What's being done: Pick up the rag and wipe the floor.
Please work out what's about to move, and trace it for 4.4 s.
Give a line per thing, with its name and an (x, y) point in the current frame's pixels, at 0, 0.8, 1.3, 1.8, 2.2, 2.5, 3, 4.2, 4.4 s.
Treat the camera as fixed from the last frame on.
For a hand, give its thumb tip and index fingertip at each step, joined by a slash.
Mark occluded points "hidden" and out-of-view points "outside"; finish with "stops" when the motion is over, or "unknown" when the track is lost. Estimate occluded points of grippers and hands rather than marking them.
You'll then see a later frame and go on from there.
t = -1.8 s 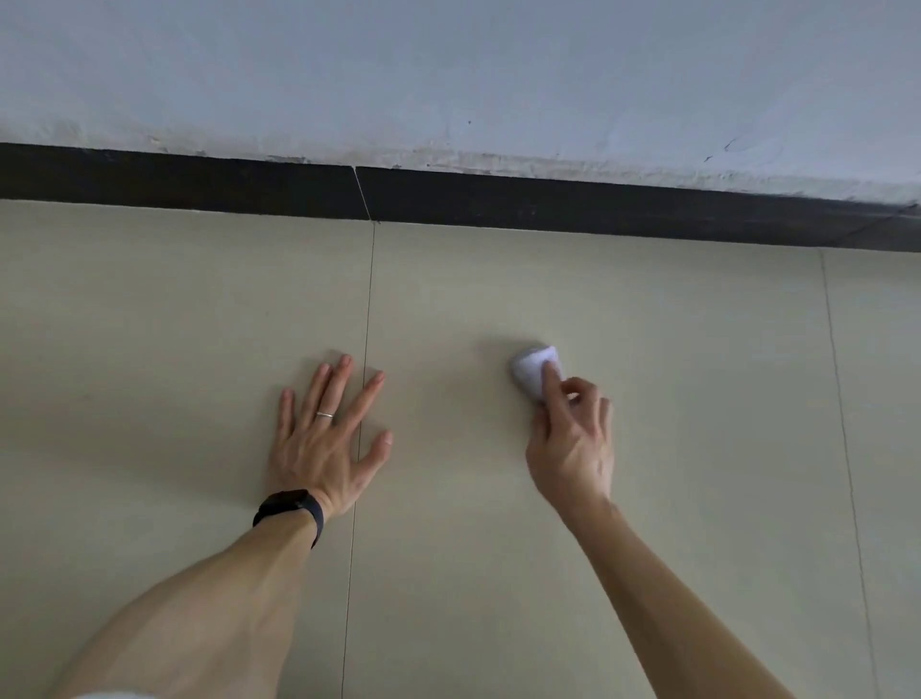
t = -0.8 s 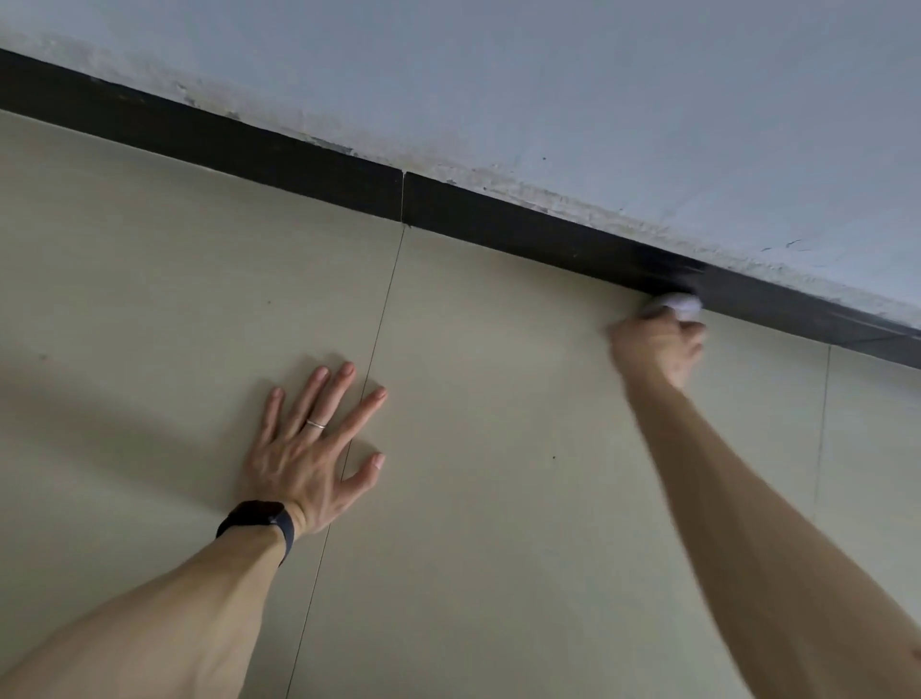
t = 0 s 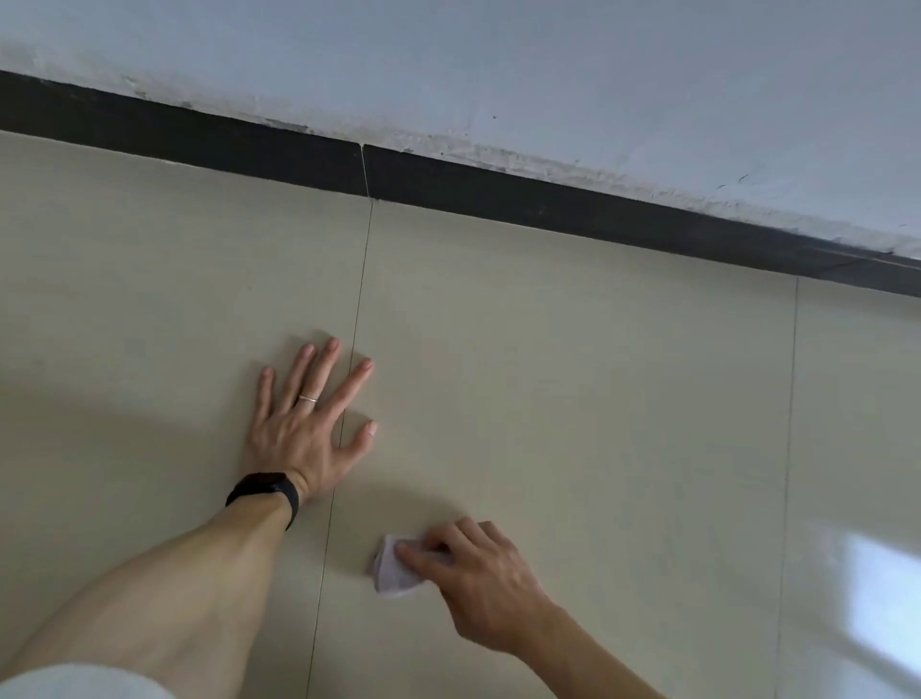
small folded white rag: (404, 565) (666, 454) (442, 597) (638, 484) (527, 553) (488, 618) (572, 613) (457, 593) (492, 644)
left hand: (366, 426)/(362, 359) (366, 424)/(359, 361) (371, 426)/(364, 362) (403, 539)/(417, 483) (346, 630)/(350, 566) (341, 668)/(343, 596) (292, 683)/(338, 593) (315, 594)/(357, 507) (314, 594)/(357, 507)
right hand: (447, 581)/(406, 546) (677, 487)/(688, 446) (478, 624)/(446, 580) (638, 528)/(637, 481) (547, 585)/(541, 544) (497, 665)/(499, 612) (565, 657)/(577, 610) (473, 652)/(463, 585) outside/(506, 644)

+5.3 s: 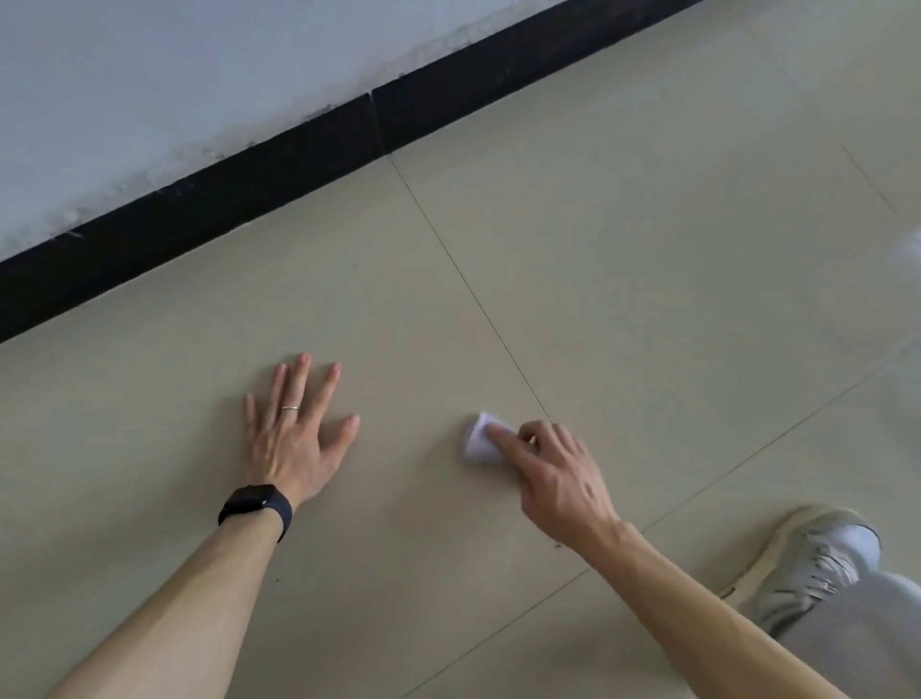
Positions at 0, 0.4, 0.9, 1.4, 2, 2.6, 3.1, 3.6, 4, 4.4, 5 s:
small folded white rag: (488, 441) (443, 387) (495, 281) (465, 176) (450, 139) (359, 216) (341, 283) (443, 328) (408, 567) (554, 392) (584, 474)
left hand: (351, 423)/(333, 371) (338, 419)/(315, 370) (272, 407)/(219, 364) (269, 404)/(211, 359) (267, 402)/(211, 359) (266, 401)/(205, 355) (265, 398)/(209, 355) (273, 407)/(235, 368) (361, 440)/(341, 396) stops
right hand: (530, 471)/(497, 426) (477, 422)/(451, 378) (508, 321)/(502, 274) (471, 213)/(476, 175) (452, 182)/(470, 145) (388, 242)/(360, 205) (375, 304)/(342, 271) (477, 349)/(444, 317) (452, 564)/(405, 548) (581, 431)/(561, 387) (595, 522)/(589, 475)

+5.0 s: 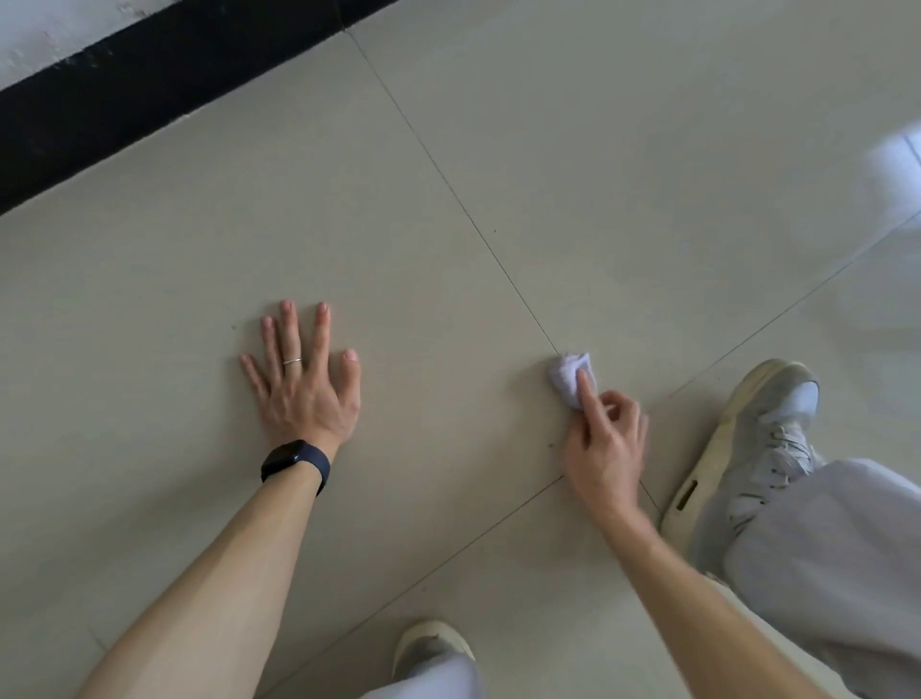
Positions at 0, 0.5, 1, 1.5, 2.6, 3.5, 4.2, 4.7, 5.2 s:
small folded white rag: (573, 379) (400, 314) (211, 375) (235, 420) (62, 523) (80, 570) (214, 621) (288, 615) (352, 563)
left hand: (343, 355)/(315, 311) (204, 491)/(157, 464) (196, 588)/(145, 569) (150, 584)/(114, 562) outside outside outside outside (259, 547)/(244, 477)
right hand: (584, 423)/(578, 379) (421, 352)/(413, 304) (250, 388)/(216, 356) (272, 418)/(236, 398) (93, 500)/(40, 507) (124, 530)/(62, 571) (257, 588)/(207, 611) (335, 589)/(277, 605) (397, 590)/(358, 549)

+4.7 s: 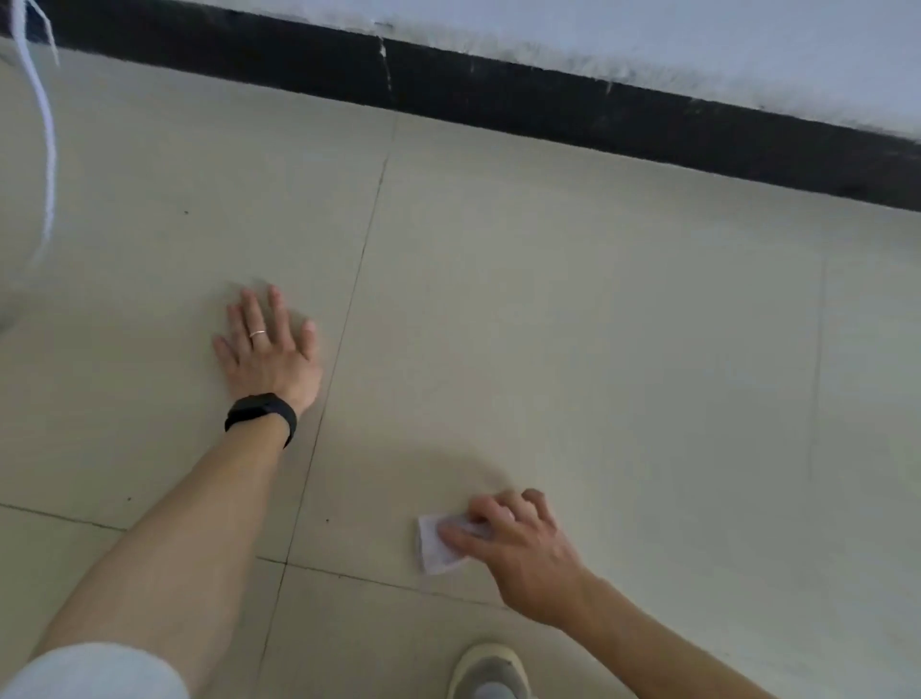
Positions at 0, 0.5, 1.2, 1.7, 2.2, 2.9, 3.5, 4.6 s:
small folded white rag: (448, 542) (519, 551) (485, 568) (569, 441) (612, 340) (604, 485) (306, 487) (195, 325)
left hand: (306, 327)/(275, 294) (476, 473)/(504, 415) (434, 455)/(504, 414) (463, 469)/(504, 409) (460, 471)/(505, 408) (465, 478)/(491, 410) (402, 385)/(426, 365) (145, 362)/(132, 311)
right hand: (492, 557)/(449, 527) (537, 607)/(531, 545) (510, 592)/(492, 566) (589, 492)/(574, 437) (625, 396)/(618, 335) (619, 555)/(617, 489) (293, 543)/(309, 482) (227, 346)/(191, 314)

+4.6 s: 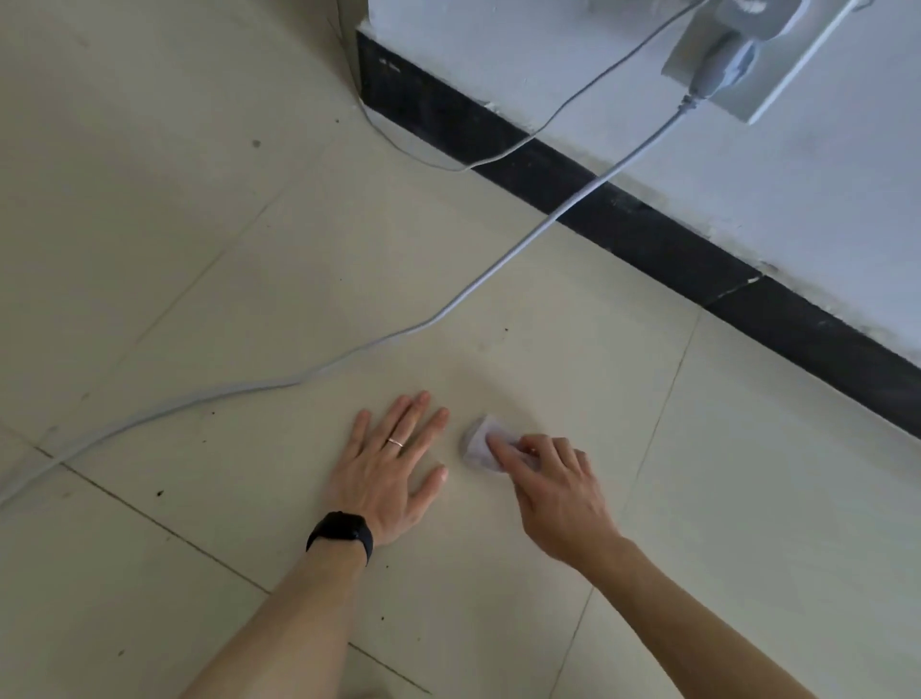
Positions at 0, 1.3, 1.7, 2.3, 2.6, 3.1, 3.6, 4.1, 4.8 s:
small folded white rag: (494, 445) (600, 267) (505, 461) (491, 472) (376, 506) (430, 489) (686, 549) (652, 628) (655, 627)
left hand: (438, 468)/(437, 409) (438, 467)/(435, 402) (439, 468)/(436, 404) (376, 467)/(379, 413) (304, 499)/(305, 445) (308, 505)/(313, 446) (573, 576)/(587, 514) (604, 610)/(600, 516) (584, 572)/(589, 526)
right hand: (519, 478)/(498, 436) (612, 299)/(609, 262) (560, 470)/(507, 438) (532, 502)/(503, 452) (403, 544)/(392, 487) (465, 537)/(438, 479) (697, 600)/(699, 544) (655, 669)/(659, 618) (666, 678)/(662, 614)

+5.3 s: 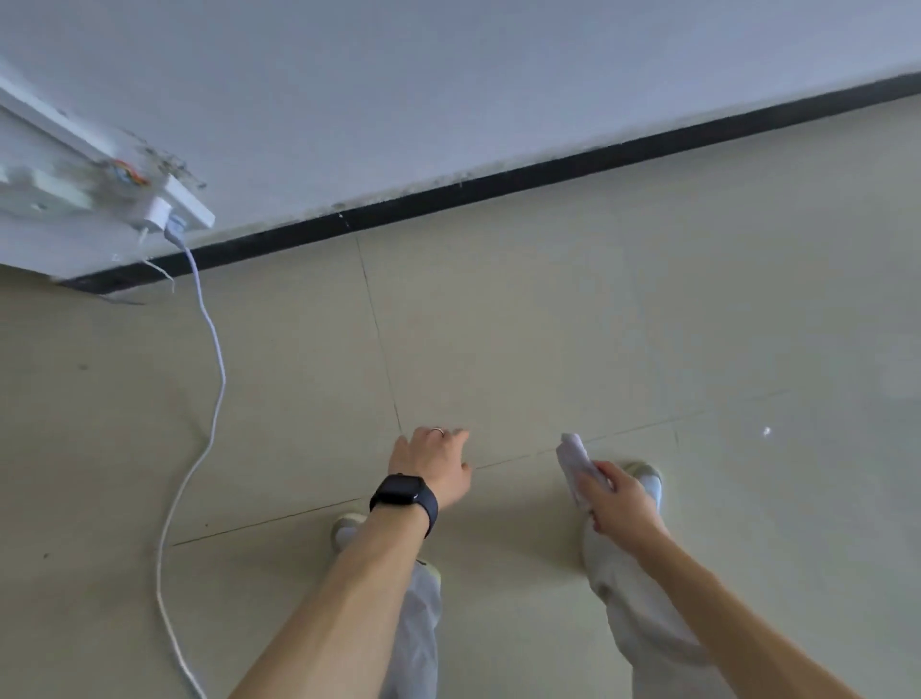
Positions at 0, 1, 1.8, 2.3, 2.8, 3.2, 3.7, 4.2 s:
small folded white rag: (577, 466) hidden hidden hidden hidden hidden outside outside

